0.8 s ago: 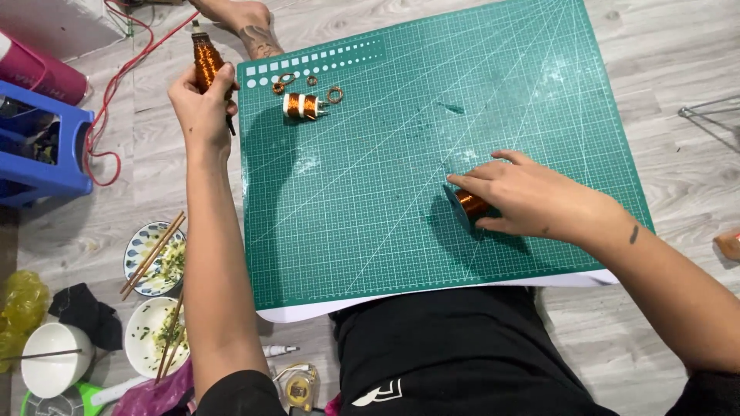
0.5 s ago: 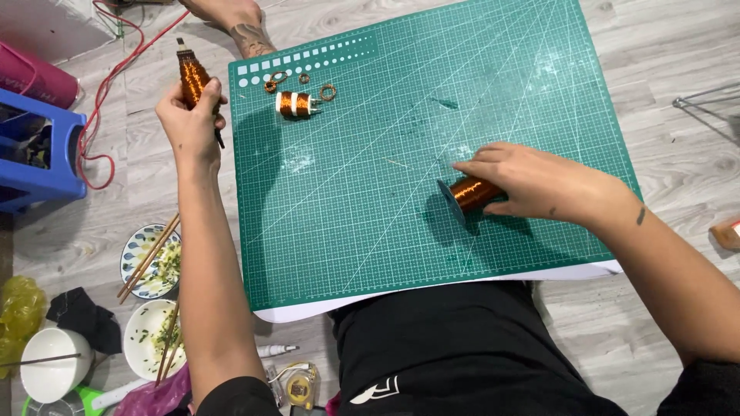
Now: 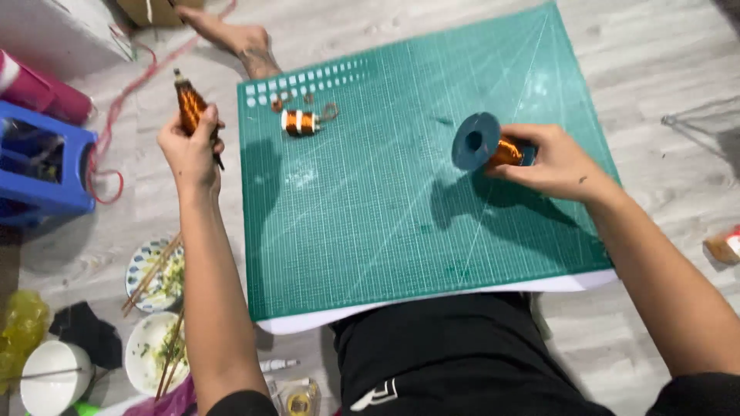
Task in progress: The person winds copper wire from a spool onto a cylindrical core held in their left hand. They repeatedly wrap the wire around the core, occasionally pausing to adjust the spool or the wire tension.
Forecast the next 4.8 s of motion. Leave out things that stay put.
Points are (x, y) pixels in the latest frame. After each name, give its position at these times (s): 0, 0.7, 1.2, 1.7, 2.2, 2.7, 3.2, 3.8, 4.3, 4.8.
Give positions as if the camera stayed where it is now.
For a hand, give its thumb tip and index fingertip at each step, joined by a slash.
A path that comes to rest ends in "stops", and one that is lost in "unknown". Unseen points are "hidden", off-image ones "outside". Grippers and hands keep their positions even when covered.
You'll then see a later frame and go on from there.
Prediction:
tapered core wound with copper wire: (193, 112) (163, 122) (168, 105) (161, 107) (204, 109) (344, 151) (335, 162) (415, 232) (411, 239) (390, 212)
blue spool of copper wire: (497, 149) (493, 133) (478, 135) (480, 135) (482, 134) (446, 138) stops
left hand: (210, 107)/(208, 111) (181, 116)/(174, 116) (191, 101)/(186, 102) (185, 104)/(178, 102) (231, 110)/(227, 108) (366, 169)/(358, 135) (342, 180)/(335, 150) (401, 229)/(401, 215) (398, 237)/(404, 228) (377, 205)/(380, 205)
right hand: (493, 177)/(486, 142) (498, 147)/(509, 110) (462, 136)/(508, 139) (452, 135)/(487, 144) (475, 135)/(480, 101) (383, 188)/(358, 160) (402, 205)/(398, 206) (416, 158)/(409, 165) (416, 174)/(402, 175) (411, 179)/(399, 182)

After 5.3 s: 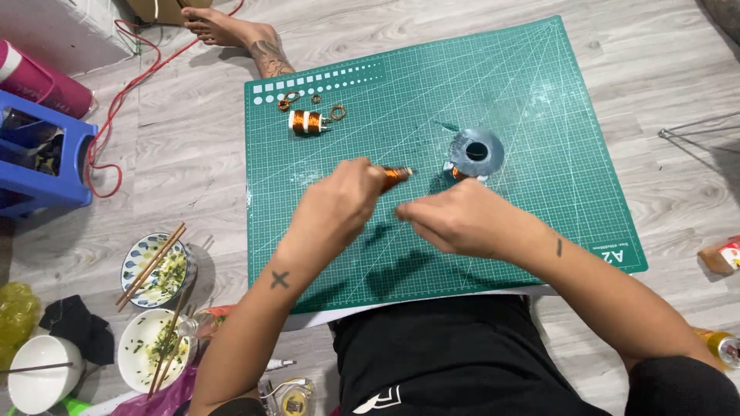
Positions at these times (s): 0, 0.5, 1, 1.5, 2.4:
tapered core wound with copper wire: (385, 178) (371, 169) (334, 141) (302, 132) (246, 127)
blue spool of copper wire: (473, 158) (473, 158) (473, 158) (479, 125) (465, 143)
left hand: (366, 173)/(373, 173) (386, 180)/(378, 136) (354, 154)/(354, 134) (321, 139)/(322, 126) (262, 123)/(261, 118)
right hand: (413, 212)/(412, 221) (414, 190)/(405, 194) (481, 210)/(450, 105) (468, 152)/(464, 118) (487, 144)/(461, 130)

